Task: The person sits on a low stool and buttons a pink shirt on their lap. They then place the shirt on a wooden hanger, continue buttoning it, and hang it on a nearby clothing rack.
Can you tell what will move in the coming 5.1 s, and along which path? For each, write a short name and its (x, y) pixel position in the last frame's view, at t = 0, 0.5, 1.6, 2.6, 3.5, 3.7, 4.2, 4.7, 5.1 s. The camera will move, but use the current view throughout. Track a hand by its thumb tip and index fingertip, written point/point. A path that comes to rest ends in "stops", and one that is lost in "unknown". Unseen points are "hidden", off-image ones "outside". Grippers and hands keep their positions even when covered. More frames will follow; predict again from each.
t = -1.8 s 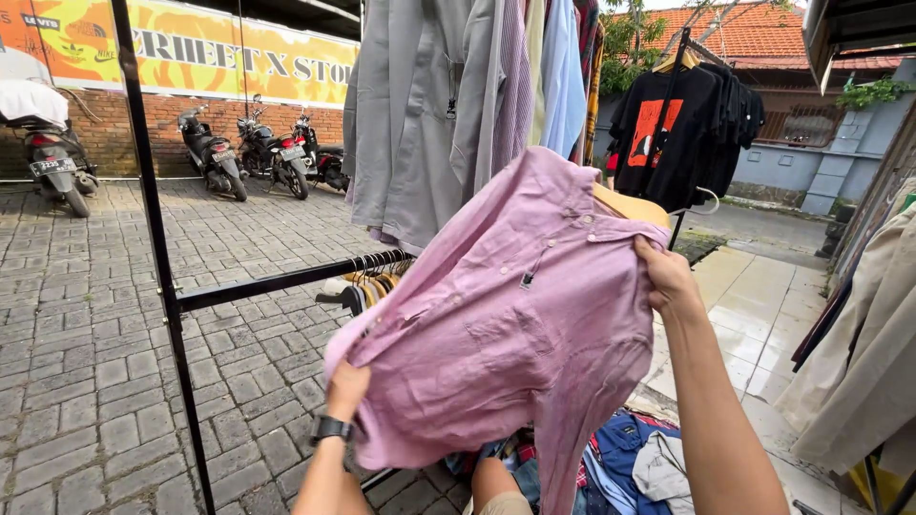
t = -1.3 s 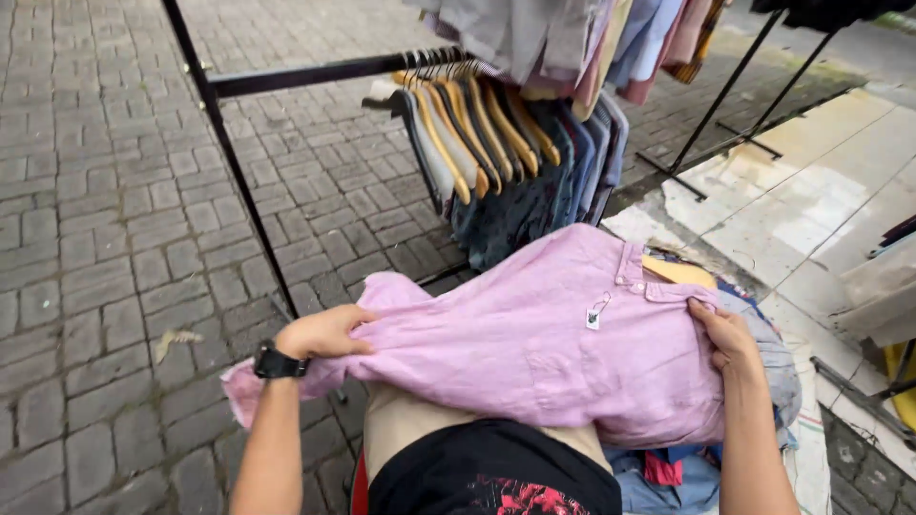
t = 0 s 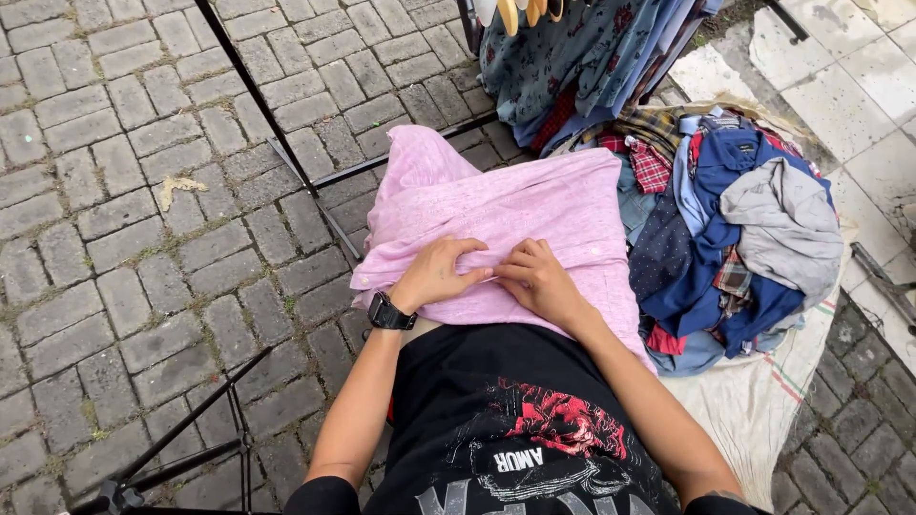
pink button-up shirt: (504, 232) (517, 231) (535, 239) (535, 236) (531, 235) (532, 232) (534, 232) (529, 234) (525, 236)
left hand: (484, 273)/(484, 254) (497, 262)/(505, 250) (503, 300)/(522, 260) (506, 285)/(514, 277) (508, 291)/(512, 284) (510, 276)/(513, 277) (510, 266)/(513, 264) (436, 258)/(443, 260) (443, 260)/(445, 269)
right hand: (498, 278)/(493, 278) (506, 284)/(495, 280) (512, 289)/(506, 280) (509, 294)/(509, 276) (514, 276)/(509, 262) (515, 269)/(512, 255) (513, 276)/(512, 272) (498, 283)/(495, 258) (455, 278)/(453, 277)

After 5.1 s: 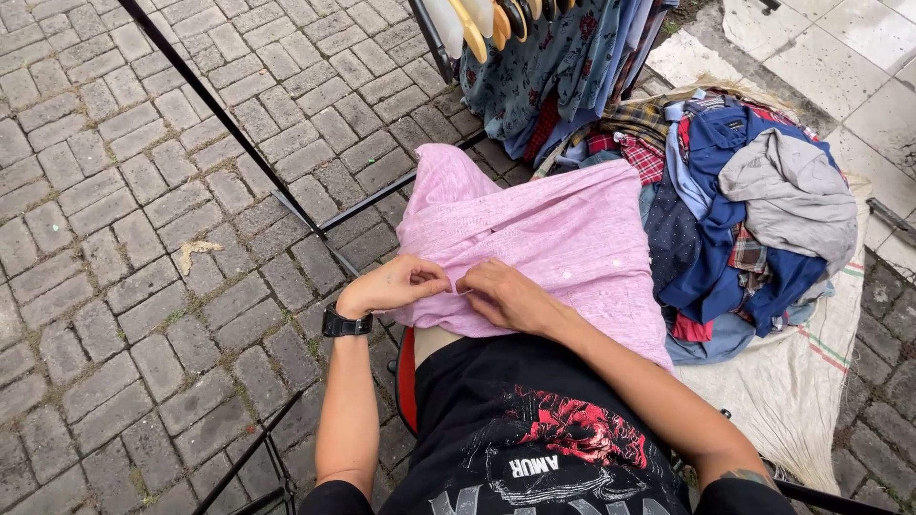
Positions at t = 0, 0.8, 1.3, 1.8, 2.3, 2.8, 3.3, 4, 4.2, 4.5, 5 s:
left hand: (452, 281)/(455, 289) (442, 285)/(446, 285) (452, 284)/(461, 291) (459, 291)/(469, 293) (459, 300)/(463, 302) (468, 302)/(474, 294) (466, 274)/(474, 281) (471, 268)/(477, 276) (476, 273)/(479, 286) (483, 269)/(486, 282) (479, 266)/(485, 258)
right hand: (466, 297)/(464, 296) (463, 306)/(465, 305) (460, 296)/(451, 291) (464, 300)/(449, 292) (462, 307)/(460, 307) (472, 292)/(469, 287) (478, 280)/(467, 263) (484, 280)/(485, 254) (488, 280)/(489, 249) (494, 275)/(493, 241) (488, 278)/(485, 236)

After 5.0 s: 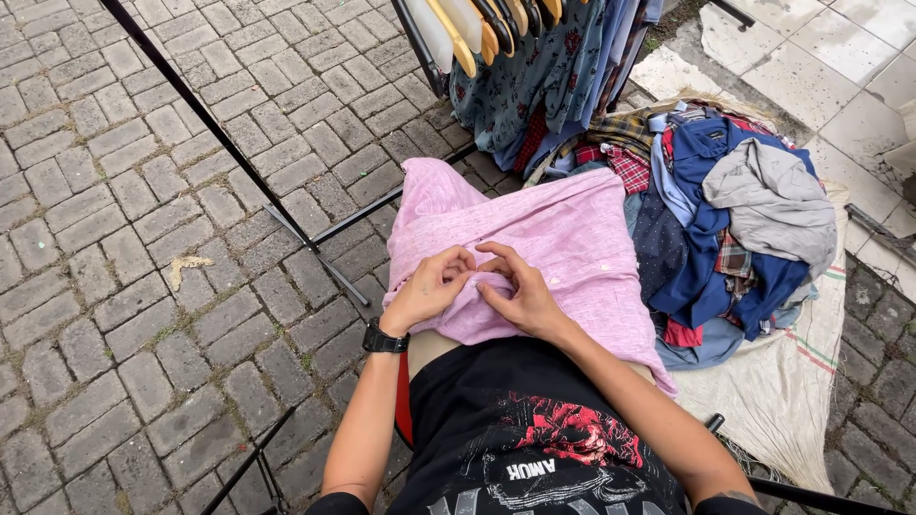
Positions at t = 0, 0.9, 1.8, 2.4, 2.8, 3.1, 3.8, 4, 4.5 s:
pink button-up shirt: (522, 248) (521, 251) (509, 248) (504, 254) (501, 256) (501, 256) (501, 257) (497, 251) (494, 254)
left hand: (471, 277)/(477, 268) (476, 280)/(482, 281) (446, 296)/(447, 274) (431, 307)/(430, 291) (428, 295)/(424, 289) (426, 306)/(425, 301) (434, 308)/(435, 303) (446, 295)/(448, 294) (445, 298)/(449, 292)
right hand: (480, 288)/(476, 246) (491, 285)/(482, 243) (508, 268)/(495, 260) (443, 313)/(444, 304) (438, 318)/(435, 305) (439, 312)/(438, 313) (445, 307)/(434, 299) (453, 303)/(453, 297) (449, 305)/(454, 299)

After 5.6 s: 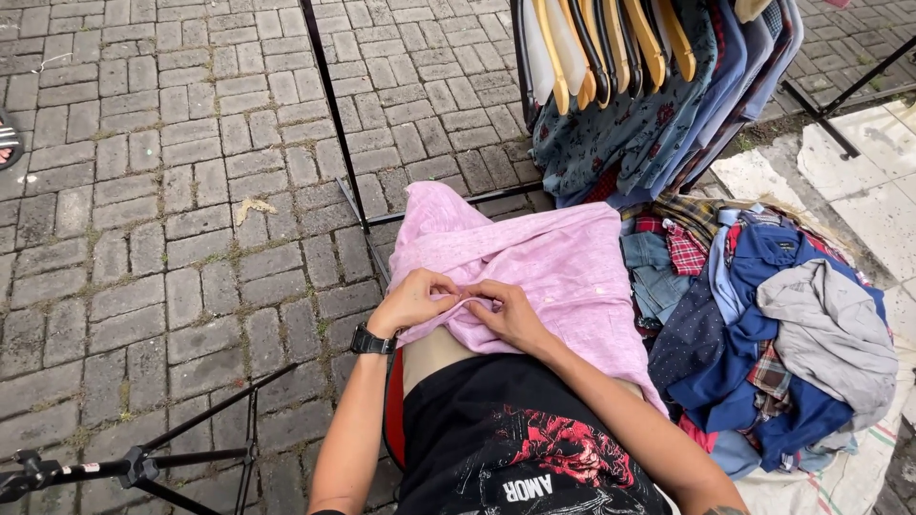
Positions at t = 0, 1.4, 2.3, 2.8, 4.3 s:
pink button-up shirt: (515, 272) (552, 271) (543, 302) (558, 305) (610, 281)
wooden hanger: hidden hidden hidden (722, 353) (789, 198)
left hand: (458, 301)/(463, 300) (505, 302)/(507, 298) (410, 266)/(416, 269) (516, 284)/(520, 256) (699, 175)/(681, 152)
right hand: (467, 302)/(459, 296) (505, 298)/(508, 286) (648, 366)/(642, 369) (688, 371)/(706, 378) (757, 317)/(772, 308)

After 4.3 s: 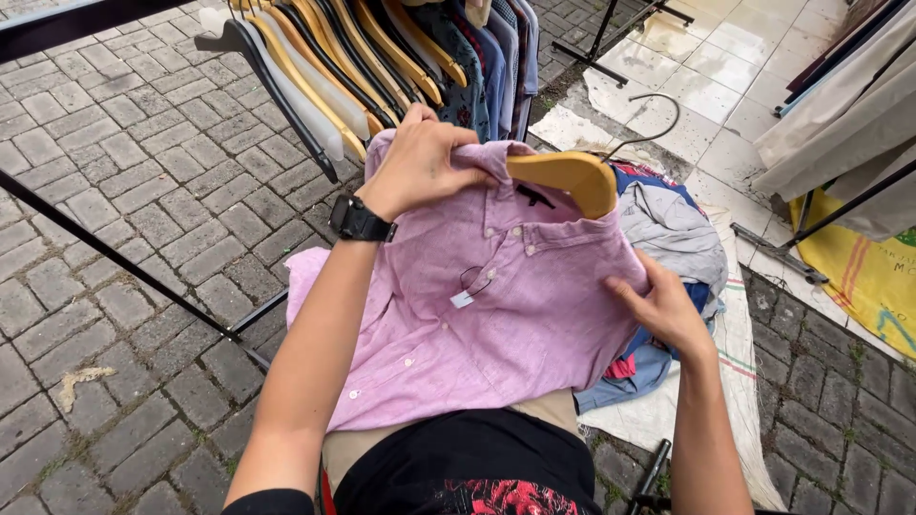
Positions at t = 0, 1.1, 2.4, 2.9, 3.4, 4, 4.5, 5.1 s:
pink button-up shirt: (472, 308) (611, 202) (302, 314) (238, 296) (200, 298) (190, 309) (143, 204) (143, 204)
wooden hanger: (572, 175) (698, 53) (304, 282) (50, 97) (24, 148) outside (15, 153) (15, 153)
bunch of empty hangers: (336, 72) (336, 72) (336, 72) (336, 72) (336, 72) (336, 72) (327, 60) (318, 67)
left hand: (496, 185)/(472, 169) (538, 207)/(509, 181) (281, 258)/(285, 277) (37, 86)/(40, 113) (97, 185)/(3, 154) (61, 207)/outside (294, 87)/(251, 105) (308, 79)/(266, 114)
right hand: (600, 280)/(608, 265) (716, 166)/(709, 177) (341, 343)/(337, 320) (170, 222)/(180, 220) (127, 239)/(125, 227) (216, 201)/(206, 171) (338, 72)/(346, 60) (302, 98)/(339, 82)

